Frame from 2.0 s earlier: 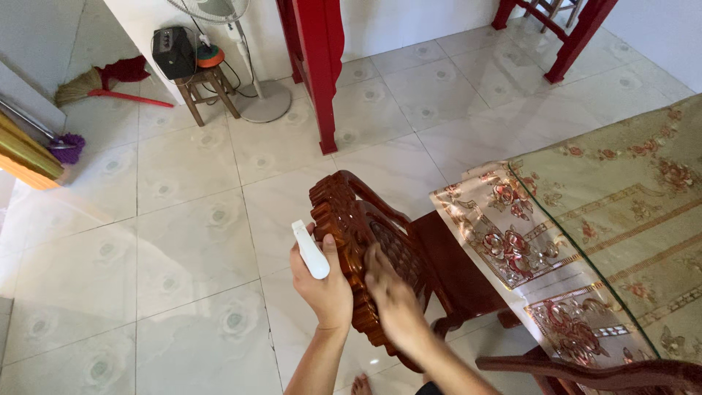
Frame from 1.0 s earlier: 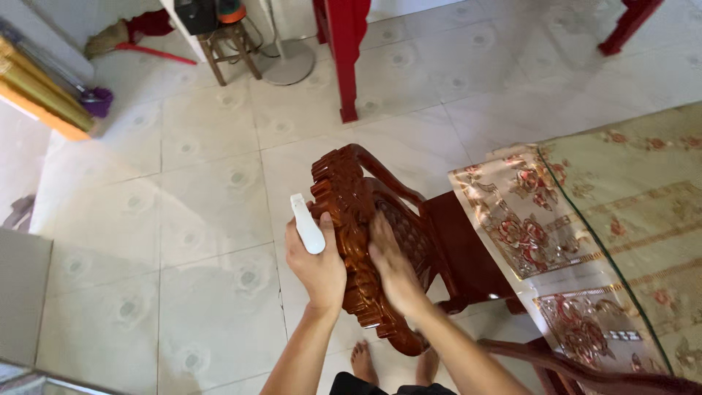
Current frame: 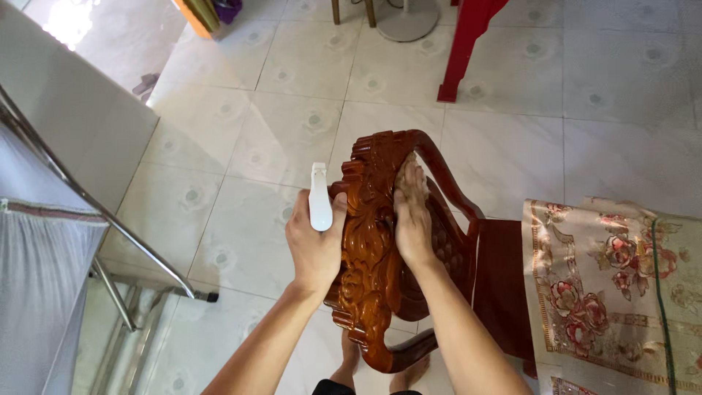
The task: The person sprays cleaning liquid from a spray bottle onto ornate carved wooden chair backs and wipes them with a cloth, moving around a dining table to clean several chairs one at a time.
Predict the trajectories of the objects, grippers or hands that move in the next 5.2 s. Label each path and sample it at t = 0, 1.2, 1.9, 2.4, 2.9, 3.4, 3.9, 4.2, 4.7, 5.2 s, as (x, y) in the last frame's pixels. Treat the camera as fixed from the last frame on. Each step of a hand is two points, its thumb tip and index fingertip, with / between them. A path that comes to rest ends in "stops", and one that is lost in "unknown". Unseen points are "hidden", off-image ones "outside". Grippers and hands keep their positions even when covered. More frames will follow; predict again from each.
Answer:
white spray bottle: (320, 204) (317, 188) (328, 183) (338, 193) (338, 205) (339, 203) (337, 203) (333, 200) (323, 198) (324, 199)
tan cleaning cloth: (407, 179) (390, 204) (395, 167) (395, 251) (400, 274) (396, 308) (424, 317) (420, 321) (415, 261) (385, 301)
left hand: (342, 195)/(329, 200) (342, 180)/(323, 190) (352, 176)/(337, 189) (368, 188)/(360, 195) (369, 205)/(360, 206) (370, 203)/(362, 206) (368, 202)/(361, 202) (361, 197)/(353, 204) (350, 194)/(340, 210) (351, 195)/(342, 206)
right hand: (402, 196)/(410, 166) (373, 221)/(380, 174) (391, 217)/(397, 167) (385, 294)/(408, 234) (399, 313)/(415, 256) (390, 345)/(393, 293) (422, 335)/(425, 290) (414, 338)/(413, 295) (411, 275)/(402, 245) (383, 318)/(396, 280)

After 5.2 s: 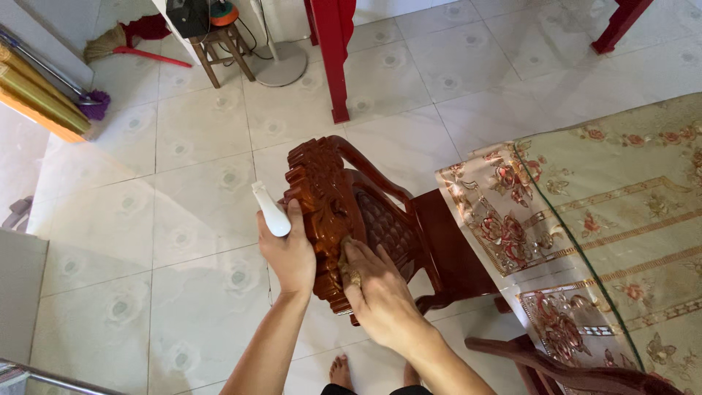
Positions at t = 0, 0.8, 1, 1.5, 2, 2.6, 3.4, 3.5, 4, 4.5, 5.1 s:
white spray bottle: (273, 214) (286, 207) (285, 206) (273, 219) (264, 225) (276, 212) (278, 250) (275, 250) (271, 252) (282, 249) (299, 253)
tan cleaning cloth: (351, 267) (368, 279) (374, 241) (366, 241) (340, 172) (402, 327) (397, 297) (397, 293) (415, 284) (412, 322) (426, 268)
left hand: (292, 202)/(289, 215) (305, 196)/(301, 205) (307, 193)/(302, 201) (296, 207)/(290, 215) (284, 210)/(279, 222) (301, 199)/(292, 199) (300, 234)/(295, 233) (296, 235)/(293, 234) (290, 241)/(285, 237) (303, 238)/(301, 239) (311, 235)/(312, 239)
right hand: (354, 278)/(352, 250) (379, 294)/(369, 257) (375, 250)/(374, 222) (372, 255)/(366, 226) (336, 178)/(341, 155) (394, 332)/(396, 301) (396, 291)/(391, 305) (395, 290)/(393, 305) (408, 277)/(403, 289) (422, 291)/(410, 290) (415, 297)/(410, 287)

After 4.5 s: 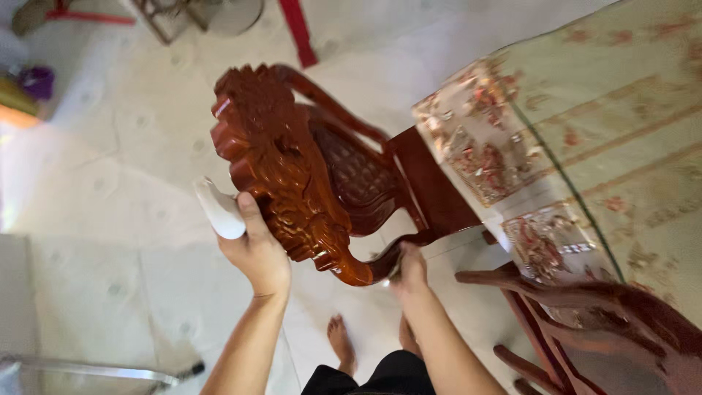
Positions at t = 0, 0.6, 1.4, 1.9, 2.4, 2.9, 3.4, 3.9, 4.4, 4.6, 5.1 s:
white spray bottle: (223, 212) (243, 214) (195, 227) (187, 232) (189, 232) (205, 212) (164, 129) (159, 156) (153, 156) (151, 150) (151, 142)
tan cleaning cloth: (396, 269) (396, 212) (354, 241) (391, 207) (341, 226) (298, 128) (285, 126) (301, 161) (297, 162) (318, 154) (374, 163)
left hand: (245, 196)/(247, 198) (249, 191)/(259, 196) (215, 210)/(221, 210) (204, 218)/(205, 217) (208, 216)/(212, 215) (218, 195)/(223, 194) (181, 108)/(192, 120) (177, 141)/(187, 167) (176, 141)/(181, 163) (176, 135)/(181, 161) (182, 128)/(180, 144)
right hand: (404, 237)/(391, 238) (386, 245)/(382, 235) (355, 223)/(348, 226) (379, 186)/(375, 193) (345, 220)/(344, 197) (303, 141)/(303, 113) (294, 138)/(294, 120) (301, 175)/(297, 177) (310, 182)/(299, 165) (323, 178)/(308, 151) (373, 171)/(366, 159)

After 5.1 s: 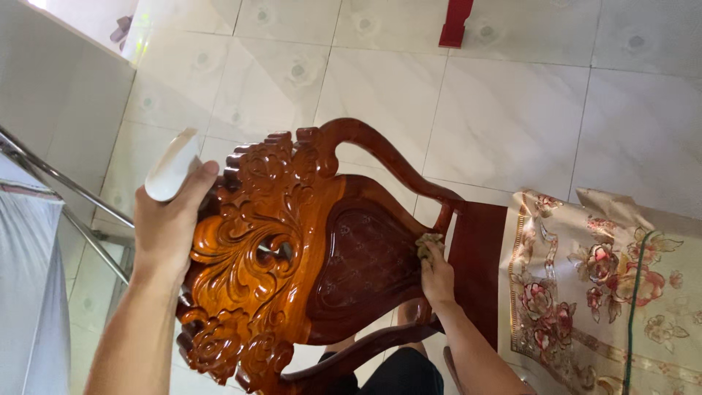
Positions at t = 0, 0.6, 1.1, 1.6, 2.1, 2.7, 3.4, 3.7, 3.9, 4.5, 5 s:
white spray bottle: (172, 168) (178, 161) (191, 159) (188, 160) (184, 159) (167, 165) (174, 166) (172, 163) (172, 161) (175, 161) (177, 166)
tan cleaning cloth: (429, 245) (428, 281) (342, 298) (346, 178) (387, 182) (429, 249) (361, 116) (385, 113) (306, 119) (306, 120) (344, 109)
left hand: (213, 166)/(210, 171) (214, 165)/(214, 174) (224, 165)/(220, 182) (221, 163)/(215, 188) (215, 157)/(213, 177) (210, 165)/(208, 177) (212, 161)/(207, 182) (210, 157)/(208, 183) (209, 154)/(207, 182) (208, 155)/(209, 178) (210, 158)/(210, 174)
right hand: (421, 253)/(425, 232) (423, 279)/(421, 272) (338, 318)/(339, 307) (330, 214)/(345, 173) (380, 180)/(379, 172) (429, 218)/(436, 208) (344, 129)/(350, 101) (393, 87)/(373, 95) (318, 102)/(307, 111) (341, 143)/(306, 103) (359, 148)/(340, 96)

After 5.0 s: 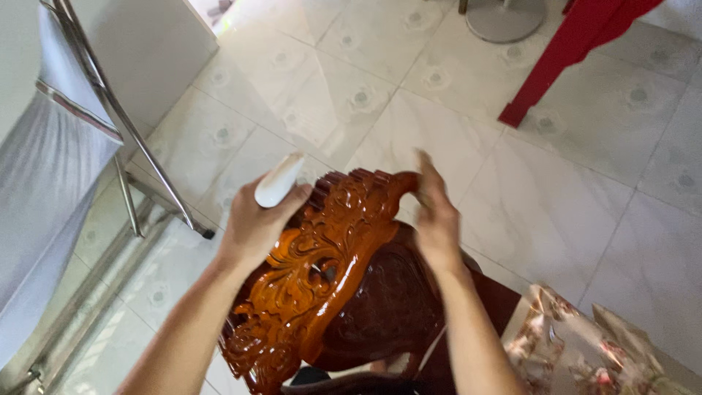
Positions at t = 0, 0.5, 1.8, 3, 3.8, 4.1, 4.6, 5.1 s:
white spray bottle: (279, 183) (277, 185) (314, 232) outside outside outside outside outside
tan cleaning cloth: (423, 176) (468, 262) (421, 227) outside outside outside outside outside
left hand: (310, 187)/(299, 197) (311, 187)/(300, 199) (347, 227)/(338, 228) outside outside outside outside outside
right hand: (424, 212)/(425, 165) (459, 259)/(472, 233) (399, 266)/(422, 215) outside outside outside outside outside

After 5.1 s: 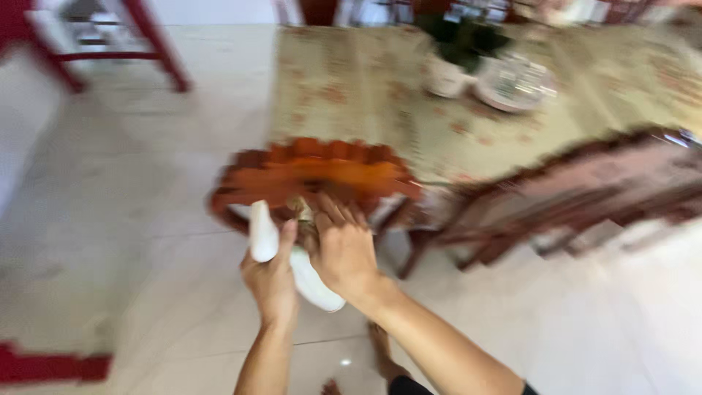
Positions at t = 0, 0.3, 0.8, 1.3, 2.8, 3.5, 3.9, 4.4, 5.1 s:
white spray bottle: (294, 263) (380, 303) (497, 342) (589, 382) (477, 248) (605, 228) (605, 229) (565, 226) (486, 224)
tan cleaning cloth: (310, 216) (403, 271) (532, 319) (666, 381) (541, 196) (669, 240) (677, 231) (647, 206) (614, 182)
left hand: (293, 226)/(290, 230) (387, 261)/(380, 256) (524, 302)/(506, 301) (608, 329)/(584, 310) (517, 216)/(507, 216) (639, 217)/(617, 211) (635, 220)/(618, 209) (592, 211)/(573, 203) (496, 192)/(490, 172)
right hand: (315, 230)/(320, 215) (400, 275)/(393, 267) (557, 317)/(533, 293) outside/(667, 352) (537, 206)/(560, 195) (678, 243)/(685, 234) (679, 232)/(689, 224) (647, 209)/(659, 198) (604, 183)/(613, 184)

